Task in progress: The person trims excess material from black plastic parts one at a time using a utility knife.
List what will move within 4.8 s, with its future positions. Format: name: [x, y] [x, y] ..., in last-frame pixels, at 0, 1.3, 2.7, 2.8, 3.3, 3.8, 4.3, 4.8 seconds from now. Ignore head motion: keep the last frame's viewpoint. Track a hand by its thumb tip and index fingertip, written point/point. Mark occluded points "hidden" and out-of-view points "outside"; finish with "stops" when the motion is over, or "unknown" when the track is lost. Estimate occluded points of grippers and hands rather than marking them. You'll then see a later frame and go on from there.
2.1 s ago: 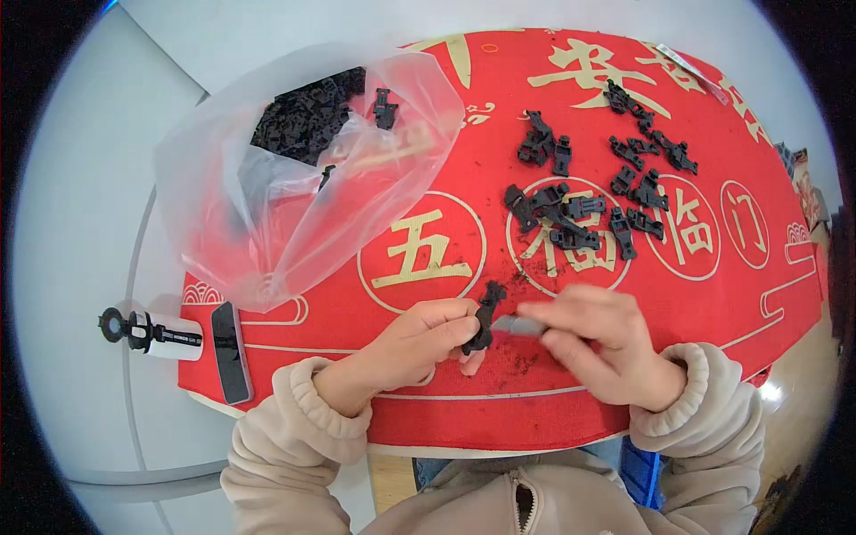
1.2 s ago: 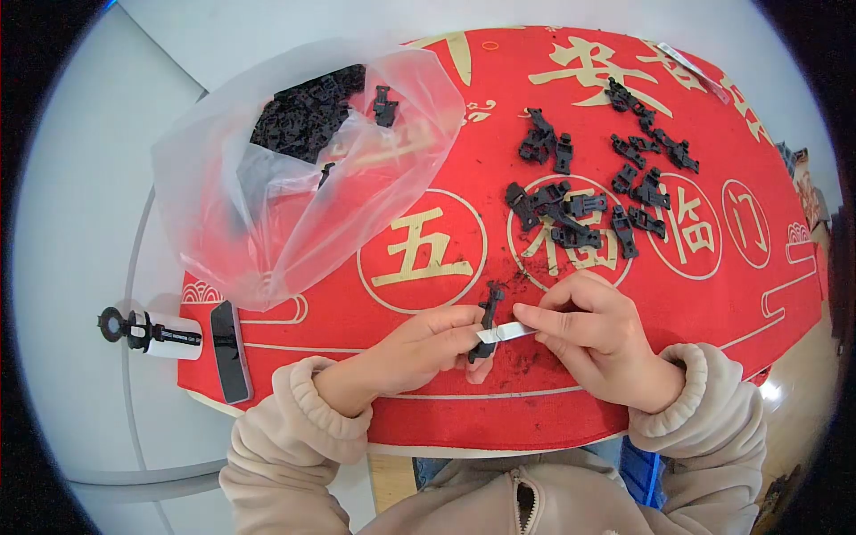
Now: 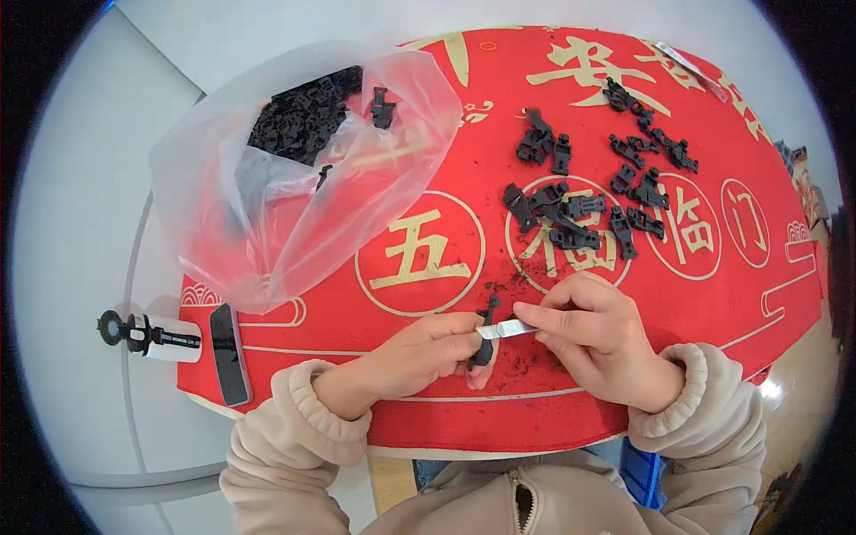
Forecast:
metal utility knife: [512, 328] [536, 338] [545, 300] [544, 304] [531, 327] [558, 283] [536, 324] [584, 256]
black plastic part: [484, 333] [502, 349] [521, 337] [522, 340] [531, 377] [529, 359] [520, 358] [521, 341]
left hand: [477, 336]/[483, 360] [492, 331]/[504, 359] [487, 337]/[502, 334] [488, 336]/[503, 335] [497, 360]/[509, 363] [492, 349]/[504, 348] [494, 351]/[504, 349] [485, 336]/[497, 335]
right hand: [546, 333]/[519, 312] [519, 351]/[508, 333] [540, 335]/[514, 323] [539, 342]/[511, 332] [532, 365]/[516, 374] [541, 321]/[542, 322] [530, 362]/[527, 359] [558, 293]/[569, 309]

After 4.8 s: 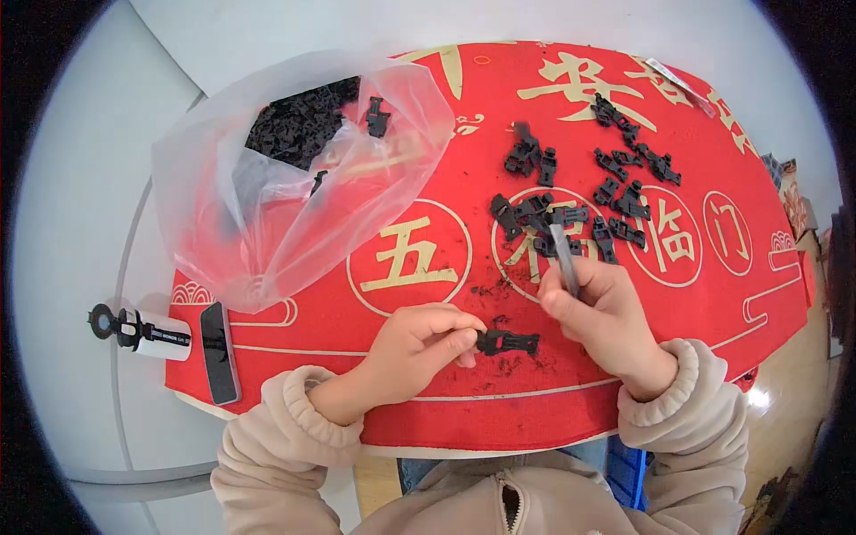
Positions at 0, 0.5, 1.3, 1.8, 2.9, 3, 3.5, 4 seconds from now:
metal utility knife: [566, 262] [526, 322] [547, 300] [522, 339] [504, 348] [504, 348] stops
black plastic part: [506, 342] [501, 345] [489, 347] [473, 355] stops
left hand: [470, 337]/[482, 337] [473, 336]/[487, 334] [477, 352]/[488, 316] [462, 357]/[472, 339] stops
right hand: [540, 296]/[550, 312] [518, 341]/[527, 340] [538, 299]/[554, 317] [512, 354]/[549, 339] [499, 366]/[535, 349] [500, 366]/[535, 349] [497, 370]/[531, 353] [500, 372]/[532, 355]

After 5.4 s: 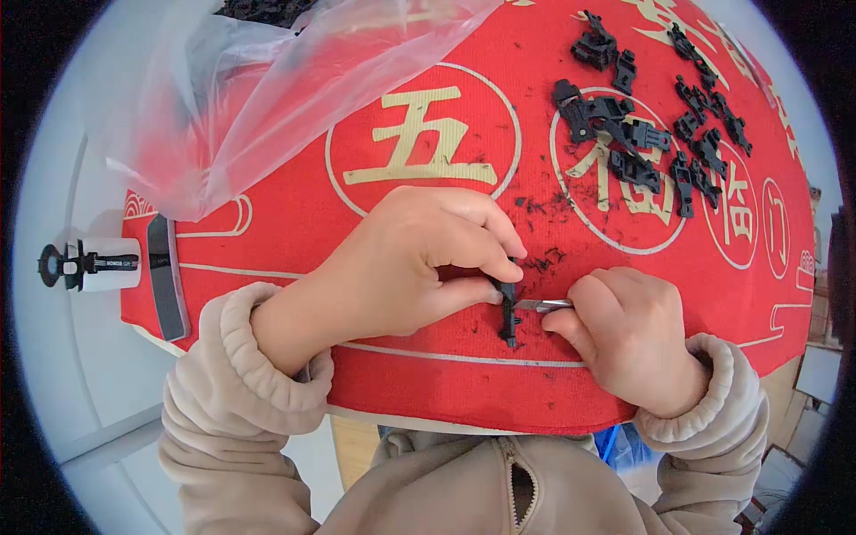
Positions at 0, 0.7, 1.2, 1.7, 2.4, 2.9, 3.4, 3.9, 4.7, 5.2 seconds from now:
metal utility knife: [550, 305] [551, 304] [553, 305] [557, 302] [555, 310] [551, 309] [550, 326] [553, 309] [561, 304] [560, 307]

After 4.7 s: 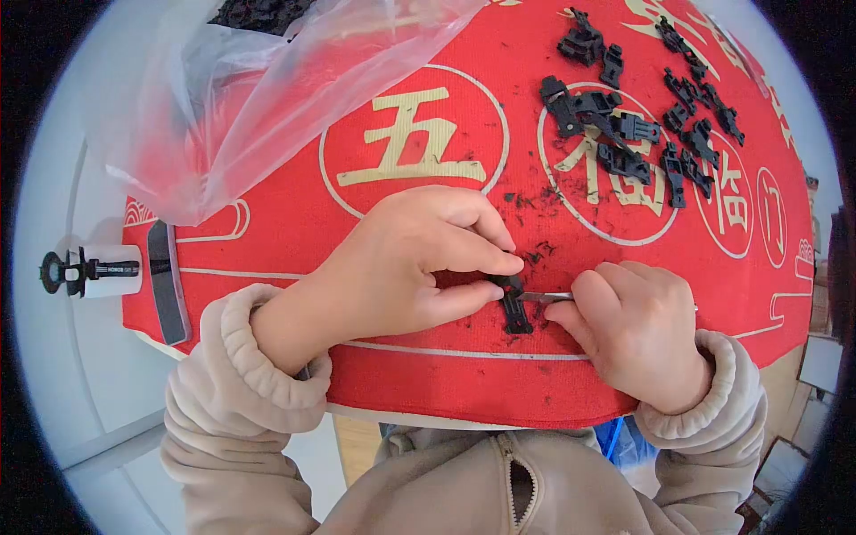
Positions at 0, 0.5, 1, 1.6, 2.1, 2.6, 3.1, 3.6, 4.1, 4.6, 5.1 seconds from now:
metal utility knife: [554, 297] [553, 301] [551, 315] [625, 266] [618, 270] [673, 228] [676, 229] [775, 147] [749, 119] [773, 123] [605, 228]
black plastic part: [514, 300] [513, 301] [510, 300] [532, 310] [566, 310] [545, 263] [530, 238] hidden hidden hidden hidden
black plastic part: [559, 106] [559, 106] [559, 106] [559, 106] [559, 106] [559, 106] [559, 106] [559, 106] [551, 103] [513, 199] [489, 222]
left hand: [482, 294]/[512, 269] [481, 293]/[511, 272] [480, 296]/[510, 274] [502, 306]/[525, 280] [528, 315]/[537, 285] [514, 281]/[512, 251] [475, 234]/[473, 203] [516, 318]/[548, 269] [534, 114]/[553, 88] [502, 239]/[489, 187] [475, 253]/[479, 206]
right hand: [552, 319]/[595, 315] [551, 321]/[593, 317] [549, 332]/[593, 323] [589, 307]/[607, 286] [600, 285]/[611, 278] [643, 230]/[637, 246] [640, 234]/[627, 242] [757, 130]/[750, 124] [735, 126]/[729, 113] [757, 124]/[745, 105] [634, 277]/[618, 195]

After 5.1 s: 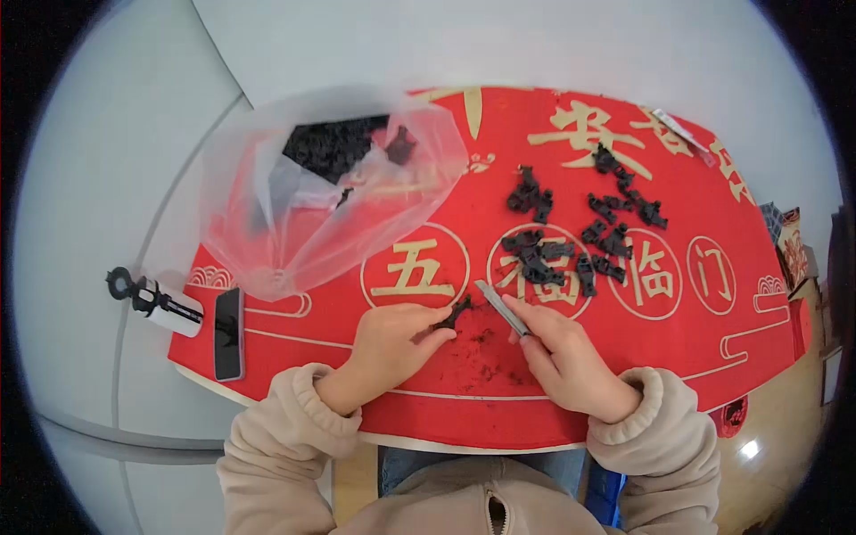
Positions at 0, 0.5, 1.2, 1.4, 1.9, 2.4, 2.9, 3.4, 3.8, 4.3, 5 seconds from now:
metal utility knife: [506, 310] [507, 305] [513, 298] [514, 297] [513, 295] [512, 291] [502, 320] [500, 324] [500, 323] [510, 310] [517, 297]
black plastic part: [452, 316] [451, 319] [443, 307] [447, 308] [445, 306] [464, 319] [467, 324] [470, 323] [470, 322] [470, 323] [463, 329]
left hand: [445, 332]/[446, 307] [444, 339]/[441, 315] [425, 311]/[431, 296] [436, 320]/[442, 292] [440, 310]/[444, 282] [453, 334]/[455, 309] [452, 342]/[458, 319] [455, 348]/[461, 323] [453, 349]/[460, 322] [454, 349]/[460, 322] [453, 350]/[455, 316]
right hand: [532, 336]/[509, 292] [531, 335]/[513, 295] [533, 334]/[517, 285] [532, 334]/[518, 284] [531, 330]/[519, 283] [534, 318]/[523, 285] [534, 340]/[511, 308] [533, 344]/[508, 311] [531, 343]/[509, 312] [538, 332]/[518, 302] [539, 324]/[525, 287]

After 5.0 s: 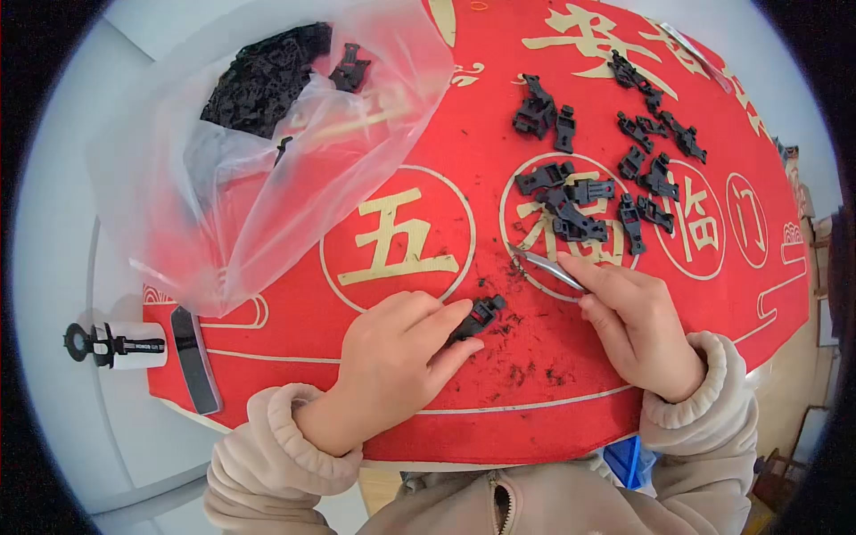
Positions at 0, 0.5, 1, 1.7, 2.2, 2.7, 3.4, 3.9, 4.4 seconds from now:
metal utility knife: [552, 270] [531, 302] [522, 309] [516, 309] [508, 316] [510, 318] [552, 264] [525, 302] [515, 308]
black plastic part: [476, 318] [470, 315] [470, 319] [471, 321] [469, 323] [468, 324] [465, 305] stops
left hand: [467, 351]/[465, 307] [472, 352]/[473, 308] [477, 353]/[474, 308] [476, 354]/[475, 307] [475, 354]/[475, 307] [476, 358]/[473, 311] [449, 332]/[450, 299] [441, 324]/[440, 308] [440, 329]/[438, 309]
right hand: [585, 307]/[566, 257] [575, 343]/[542, 281] [568, 351]/[531, 293] [565, 355]/[525, 294] [561, 361]/[520, 300] [556, 363]/[521, 306] [587, 293]/[549, 250] [562, 342]/[531, 284] [554, 347]/[519, 294]

